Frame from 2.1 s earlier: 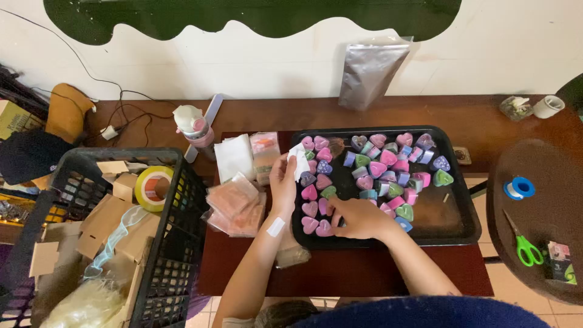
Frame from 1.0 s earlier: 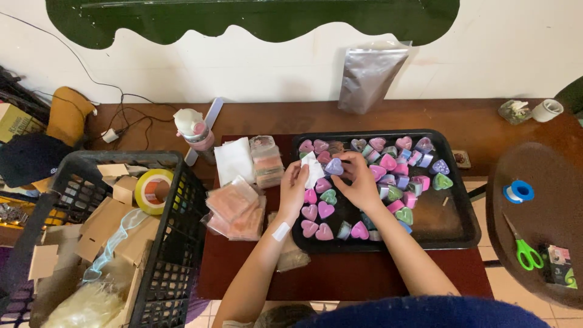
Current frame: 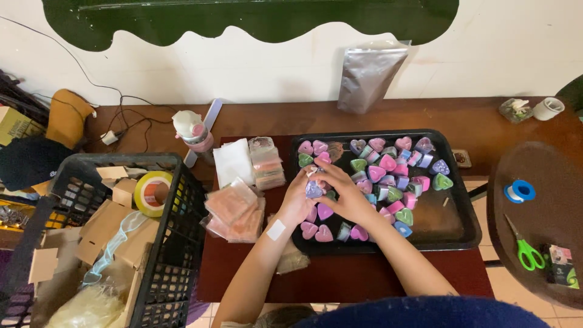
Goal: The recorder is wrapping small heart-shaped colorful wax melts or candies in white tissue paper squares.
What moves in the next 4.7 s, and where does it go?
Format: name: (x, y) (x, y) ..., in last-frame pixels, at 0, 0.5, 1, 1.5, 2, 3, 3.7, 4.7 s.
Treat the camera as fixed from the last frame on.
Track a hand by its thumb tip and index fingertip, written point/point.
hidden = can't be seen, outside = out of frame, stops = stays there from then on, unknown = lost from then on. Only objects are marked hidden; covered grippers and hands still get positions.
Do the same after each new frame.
white tissue: (312, 173) (316, 189) (323, 179) (317, 179) (315, 187) (314, 178) (315, 186) (297, 169)
purple wax heart: (314, 190) (321, 178) (330, 172) (324, 170) (326, 173) (328, 170) (325, 177) (341, 151)
left hand: (308, 171)/(315, 169) (310, 173)/(323, 171) (321, 178)/(322, 167) (319, 177)/(317, 167) (313, 172)/(320, 169) (317, 177)/(318, 167) (310, 170)/(327, 169) (296, 165)/(298, 162)
right hand: (317, 202)/(313, 177) (322, 190)/(320, 167) (330, 185)/(329, 163) (330, 185)/(326, 161) (325, 186)/(325, 162) (324, 185)/(327, 159) (323, 190)/(322, 165) (350, 155)/(338, 146)

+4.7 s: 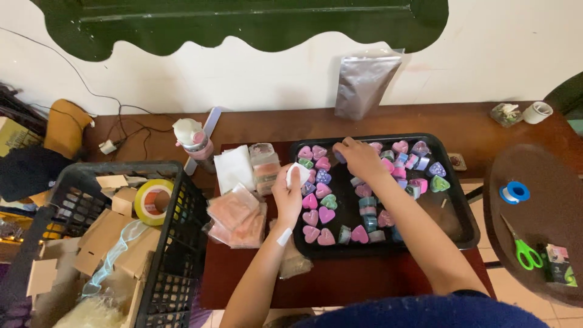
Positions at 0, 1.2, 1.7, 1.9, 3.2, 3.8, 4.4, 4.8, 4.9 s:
white tissue: (298, 174) (302, 175) (302, 176) (303, 175) (323, 175) (326, 181) (327, 184) (313, 175) (316, 175)
purple wax heart: hidden (354, 149) (353, 149) (352, 150) (328, 183) (334, 181) (331, 175) (338, 176) (329, 181)
left hand: (296, 170)/(298, 167) (301, 171)/(303, 169) (301, 171)/(302, 169) (302, 171)/(304, 169) (316, 182)/(322, 167) (328, 189)/(328, 176) (330, 190)/(325, 168) (318, 177)/(318, 171) (309, 173)/(326, 175)
right hand: (349, 159)/(337, 150) (352, 160)/(356, 143) (349, 156)/(360, 136) (348, 158)/(355, 139) (324, 191)/(331, 170) (331, 193)/(337, 170) (336, 185)/(335, 169) (336, 185)/(342, 171) (330, 191)/(332, 176)

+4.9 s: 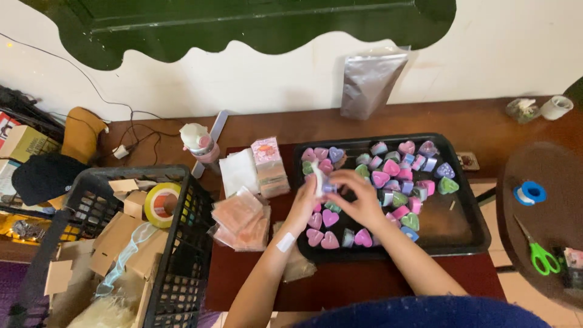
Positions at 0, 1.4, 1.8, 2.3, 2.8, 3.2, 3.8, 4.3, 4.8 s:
white tissue: (318, 179) (323, 185) (327, 181) (334, 204) (313, 181) (313, 181) (315, 182) (313, 179) (318, 183)
purple wax heart: (329, 187) (332, 192) (335, 190) (339, 185) (347, 180) (340, 168) stops
green wax heart: (363, 170) (363, 170) (363, 170) (363, 170) (362, 172) (362, 173) (361, 174) (339, 174) (326, 185)
left hand: (311, 178)/(328, 180) (322, 187)/(326, 177) (326, 188)/(328, 177) (329, 191)/(334, 199) (310, 178)/(313, 172) (312, 179)/(314, 174) (315, 181)/(317, 174) (306, 178)/(313, 166) (315, 188)/(324, 167)
right hand: (329, 196)/(332, 181) (327, 206)/(335, 177) (330, 200)/(343, 181) (334, 195)/(347, 171) (343, 189)/(346, 164) (336, 179)/(342, 152) (353, 181)/(365, 162) (335, 186)/(343, 162) (322, 195)/(327, 173)

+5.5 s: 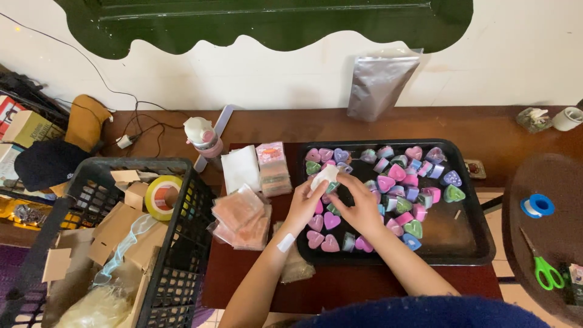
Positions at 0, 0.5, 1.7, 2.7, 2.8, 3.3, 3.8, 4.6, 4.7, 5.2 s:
green wax heart: (332, 186) (322, 191) (332, 187) (329, 189) (330, 190) (327, 190) (340, 180) (345, 190) stops
left hand: (324, 184)/(329, 179) (314, 179)/(328, 180) (320, 183)/(322, 177) (321, 182)/(323, 177) (319, 179)/(322, 177) (318, 180)/(334, 181) (313, 177)/(318, 176) (307, 174)/(314, 172) stops
right hand: (329, 196)/(336, 176) (321, 204)/(325, 184) (332, 196)/(339, 173) (328, 196)/(336, 170) (328, 197)/(337, 171) (327, 203)/(334, 180) (334, 190)/(347, 169) (343, 199)/(342, 174) (341, 196)/(344, 173) (351, 197)/(352, 167)

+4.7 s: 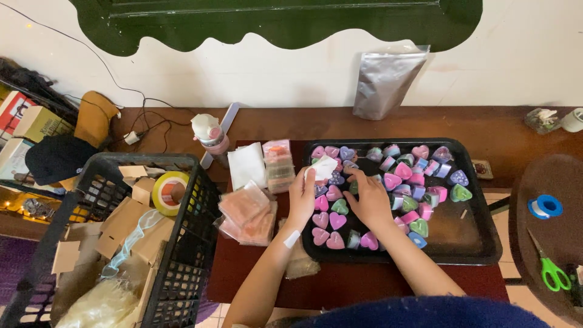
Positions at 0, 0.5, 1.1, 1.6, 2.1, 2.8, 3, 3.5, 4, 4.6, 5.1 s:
white tissue: (323, 168) (323, 167) (324, 168) (326, 169) (338, 176) (337, 182) (344, 192) (341, 182) (344, 179) (343, 188) (339, 182)
green wax heart: hidden hidden (366, 181) (370, 168) (344, 185) (338, 191) (339, 195) (345, 190) (346, 182) (352, 180) (346, 185)
left hand: (312, 170)/(320, 169) (311, 170)/(320, 169) (313, 171)/(321, 171) (314, 173)/(313, 167) (331, 182)/(337, 176) (331, 180)/(338, 183) (330, 182)/(333, 181) (336, 183)/(334, 174) (333, 182)/(338, 168) (342, 188)/(345, 170) (334, 187)/(343, 170)
right hand: (347, 193)/(350, 170) (357, 194)/(358, 164) (373, 188)/(374, 165) (368, 176)/(377, 159) (339, 194)/(345, 174) (336, 203)/(340, 181) (333, 205)/(341, 183) (337, 196)/(347, 176) (339, 193)/(349, 170) (347, 189)/(357, 176) (342, 199)/(352, 181)

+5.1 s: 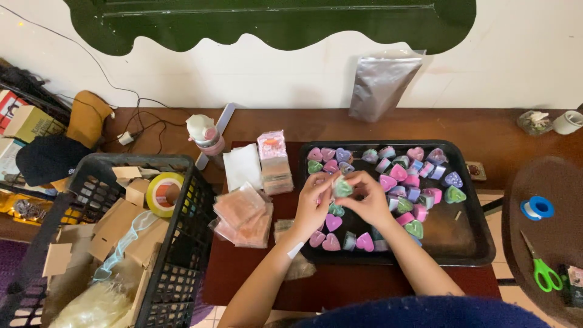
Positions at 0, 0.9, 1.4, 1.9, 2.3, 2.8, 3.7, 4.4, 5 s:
white tissue: (335, 185) (319, 179) (317, 178) (317, 179) (318, 180) (318, 180) (334, 183) (327, 189) (320, 187)
green wax heart: (343, 188) (353, 185) (349, 201) stops
green wax heart: (349, 241) (349, 241) (349, 241) (349, 241) (349, 241) (349, 240) (344, 181) (338, 188) (335, 181)
left hand: (330, 189)/(340, 173) (310, 177)/(316, 169) (308, 177)/(314, 169) (309, 178)/(315, 170) (310, 179)/(316, 171) (310, 178)/(316, 171) (335, 191)/(337, 177) (327, 185)/(332, 178) (326, 185)/(326, 179)
right hand: (338, 202)/(348, 184) (357, 192)/(348, 176) (350, 211)/(339, 187) (347, 209)/(348, 181) (350, 207)/(355, 191) (350, 246)/(345, 225) (347, 191)/(350, 172) (345, 195)/(340, 174) (341, 194)/(340, 181)

